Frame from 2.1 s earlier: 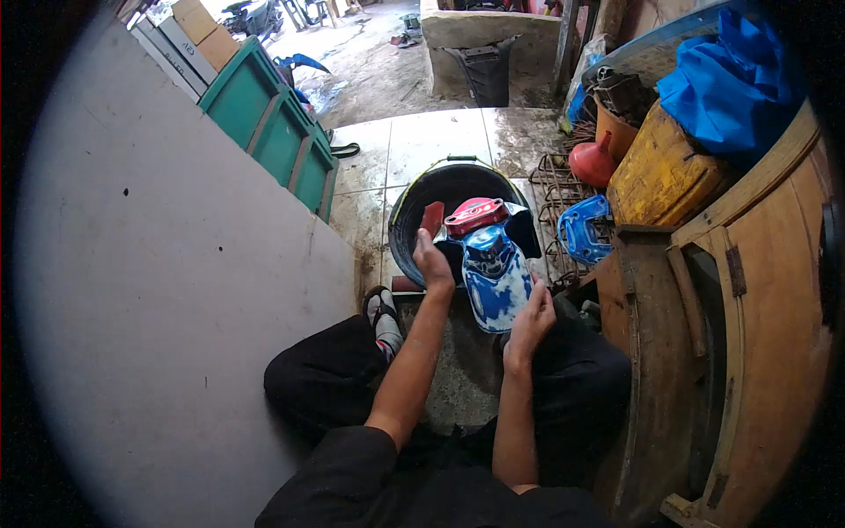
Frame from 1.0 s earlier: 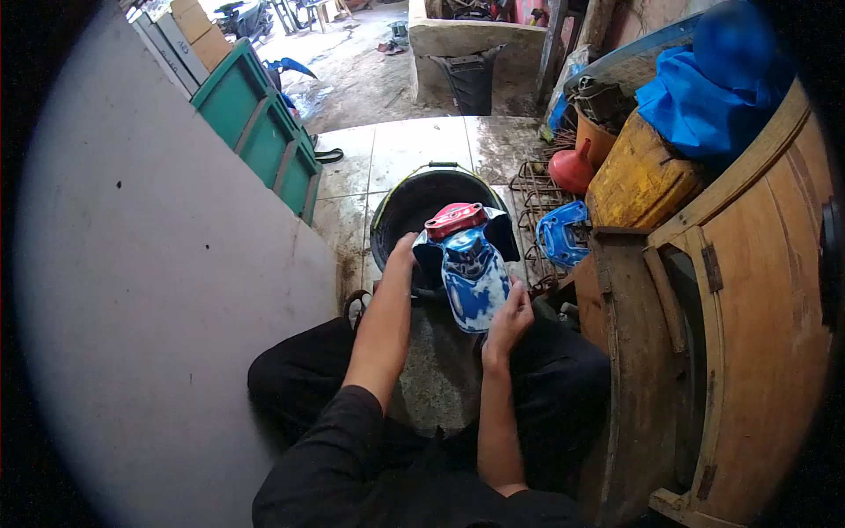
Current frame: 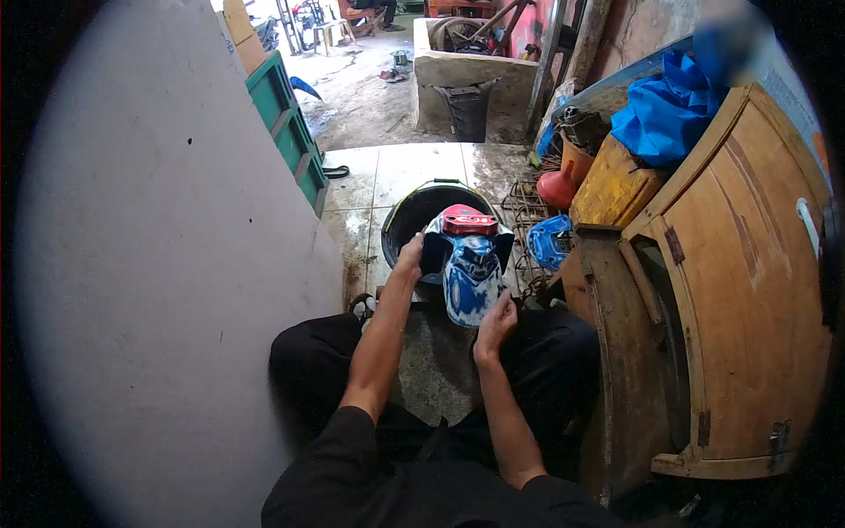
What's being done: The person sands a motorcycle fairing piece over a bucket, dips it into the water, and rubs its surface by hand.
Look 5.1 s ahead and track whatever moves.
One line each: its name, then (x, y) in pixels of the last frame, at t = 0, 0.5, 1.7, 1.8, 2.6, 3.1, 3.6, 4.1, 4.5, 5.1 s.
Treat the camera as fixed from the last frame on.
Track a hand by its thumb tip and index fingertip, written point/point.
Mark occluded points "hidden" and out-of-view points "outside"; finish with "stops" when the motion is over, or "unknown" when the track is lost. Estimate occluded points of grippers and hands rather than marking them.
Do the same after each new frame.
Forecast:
blue motorcycle fairing with red tail light: (467, 259) (459, 256) (435, 247) (436, 248) (428, 241) stops
small reddish-brown sandpaper piece: hidden (424, 216) (399, 233) (398, 237) (402, 253) (427, 238) (420, 249) (414, 259) (394, 266) (410, 265)
left hand: (420, 232)/(434, 233) (416, 209)/(428, 203) (399, 236)/(403, 232) (400, 243)/(402, 245) (420, 257)/(405, 247) (438, 254)/(434, 237) unknown
right hand: (506, 292)/(491, 300) (486, 328)/(490, 319) (467, 292)/(479, 287) (467, 291)/(480, 285) (441, 264)/(462, 246) stops

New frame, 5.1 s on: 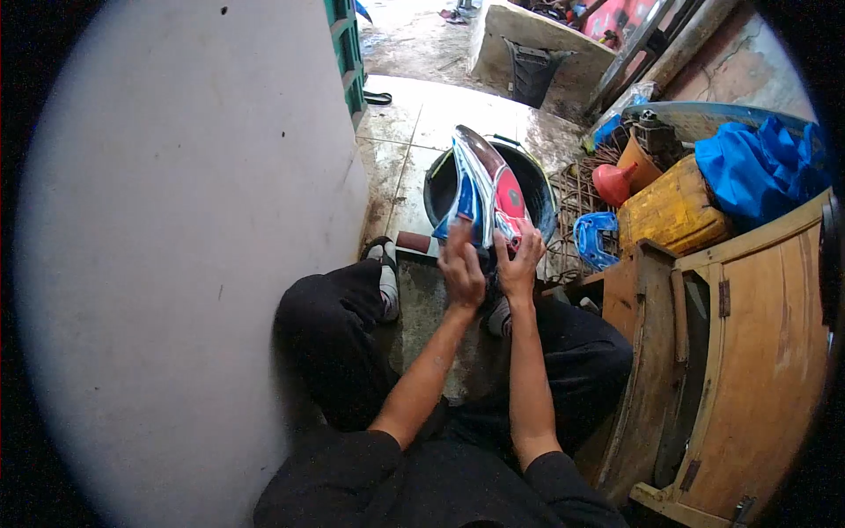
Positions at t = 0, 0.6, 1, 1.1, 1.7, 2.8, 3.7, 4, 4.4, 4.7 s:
small reddish-brown sandpaper piece: (462, 227) (470, 218) (466, 217) (458, 214) (473, 211) (462, 211) (440, 219) (454, 221) (438, 225) (468, 226)
left hand: (467, 245)/(467, 224) (481, 233)/(474, 212) (493, 237)/(466, 212) (483, 230)/(461, 210) (488, 226)/(473, 204) (486, 226)/(465, 205) (452, 228)/(447, 211) (460, 235)/(457, 213) (455, 237)/(451, 224) (473, 245)/(471, 223)

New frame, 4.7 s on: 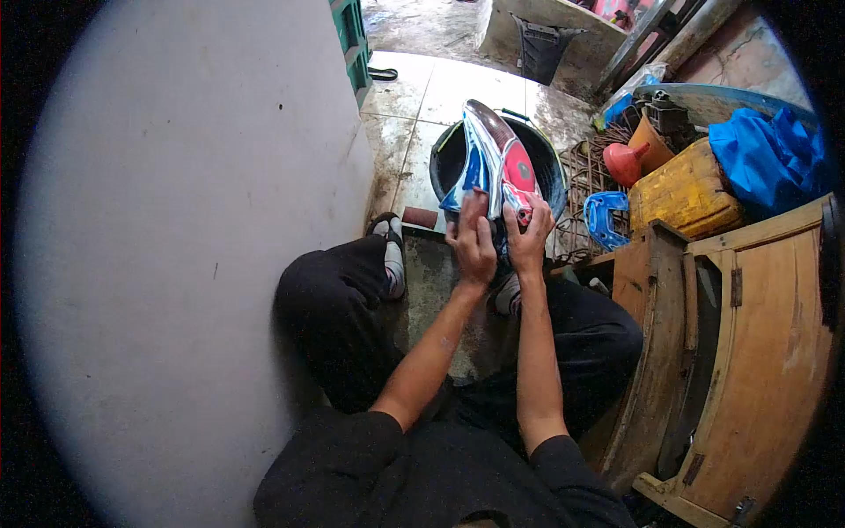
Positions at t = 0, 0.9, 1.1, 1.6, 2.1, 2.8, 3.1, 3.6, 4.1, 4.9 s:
small reddish-brown sandpaper piece: (475, 201) (449, 190) (487, 195) (448, 191) (458, 189) (450, 186) (484, 186) (498, 181) (468, 174) (483, 170)
left hand: (480, 220)/(478, 197) (456, 196)/(454, 184) (492, 214)/(490, 195) (460, 196)/(453, 182) (467, 199)/(456, 187) (459, 192)/(454, 181) (496, 204)/(488, 184) (503, 203)/(500, 181) (477, 187)/(471, 172) (505, 187)/(488, 166)

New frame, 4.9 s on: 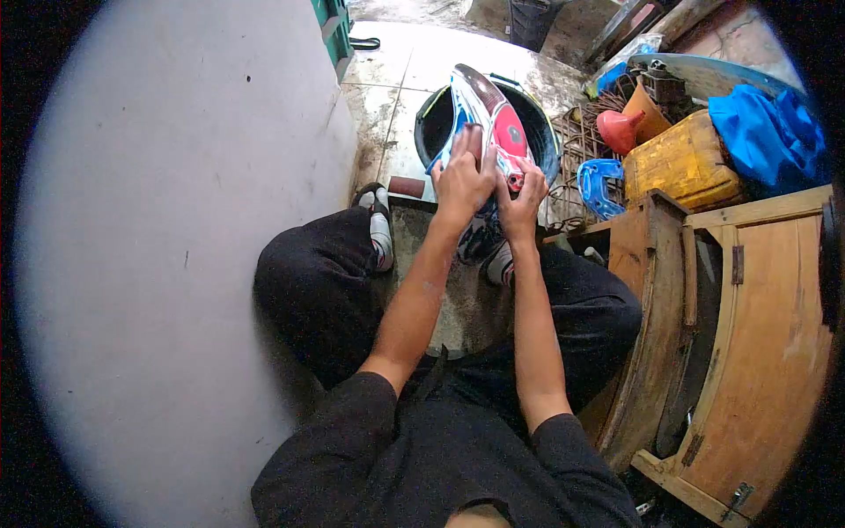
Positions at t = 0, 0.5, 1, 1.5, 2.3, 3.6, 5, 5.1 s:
small reddish-brown sandpaper piece: (471, 135) (477, 146) (474, 141) (454, 148) (450, 151) (440, 168) (446, 160) (451, 157)
left hand: (495, 152)/(476, 130) (501, 166)/(477, 141) (498, 161)/(475, 138) (488, 164)/(456, 143) (486, 162)/(452, 146) (453, 177)/(444, 160) (459, 175)/(448, 153) (462, 172)/(455, 150)
right hand: (493, 177)/(518, 161) (500, 178)/(519, 160) (501, 178)/(521, 161) (499, 180)/(525, 165) (497, 179)/(522, 167) (503, 177)/(520, 169) (503, 164)/(522, 160) (507, 162)/(524, 161)

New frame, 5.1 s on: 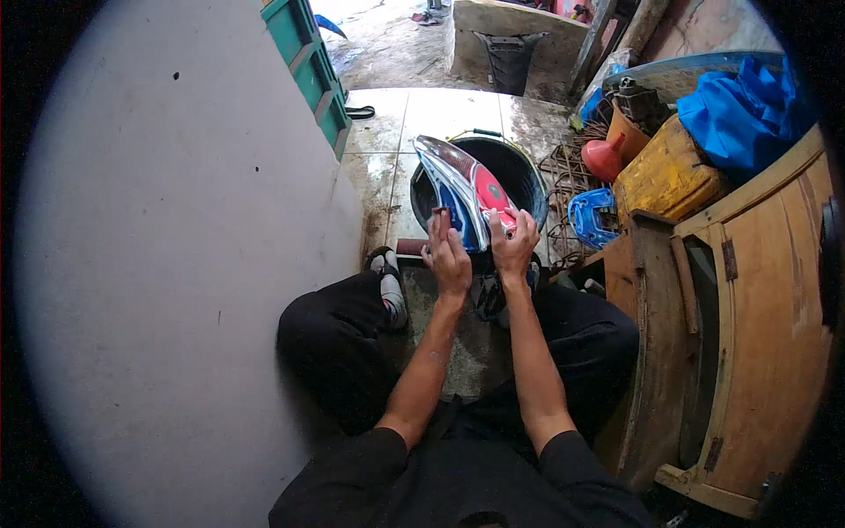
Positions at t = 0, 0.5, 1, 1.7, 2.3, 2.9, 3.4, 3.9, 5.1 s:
small reddish-brown sandpaper piece: (441, 218) (459, 211) (466, 218) (440, 228) (461, 223) (432, 226) (455, 228) (459, 232) (446, 219)
left hand: (452, 230)/(444, 210) (467, 227)/(463, 205) (474, 238)/(470, 215) (449, 240)/(444, 222) (468, 239)/(464, 219) (440, 234)/(437, 224) (464, 244)/(460, 222) (472, 247)/(464, 225) (452, 227)/(450, 214)

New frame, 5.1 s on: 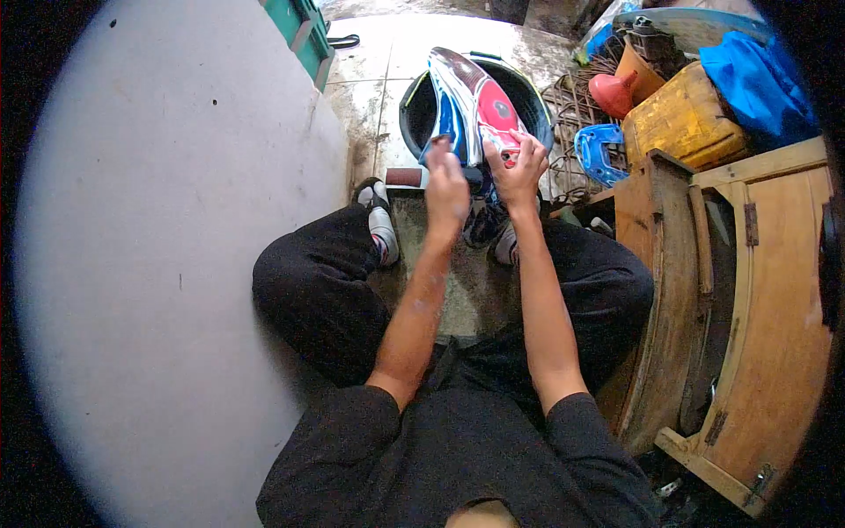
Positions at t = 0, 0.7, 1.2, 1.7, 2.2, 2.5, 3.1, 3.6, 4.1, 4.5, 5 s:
small reddish-brown sandpaper piece: (441, 144) (421, 142) (447, 139) (423, 146) (423, 144) (435, 138) (426, 146) (445, 147) (454, 150) (446, 151) (421, 148)
left hand: (447, 152)/(446, 138) (431, 148)/(427, 135) (455, 151)/(449, 136) (429, 149)/(427, 138) (431, 149)/(427, 136) (443, 153)/(437, 147) (445, 153)/(429, 139) (451, 157)/(444, 143) (462, 163)/(452, 149) (455, 162)/(446, 152) (433, 149)/(423, 141)

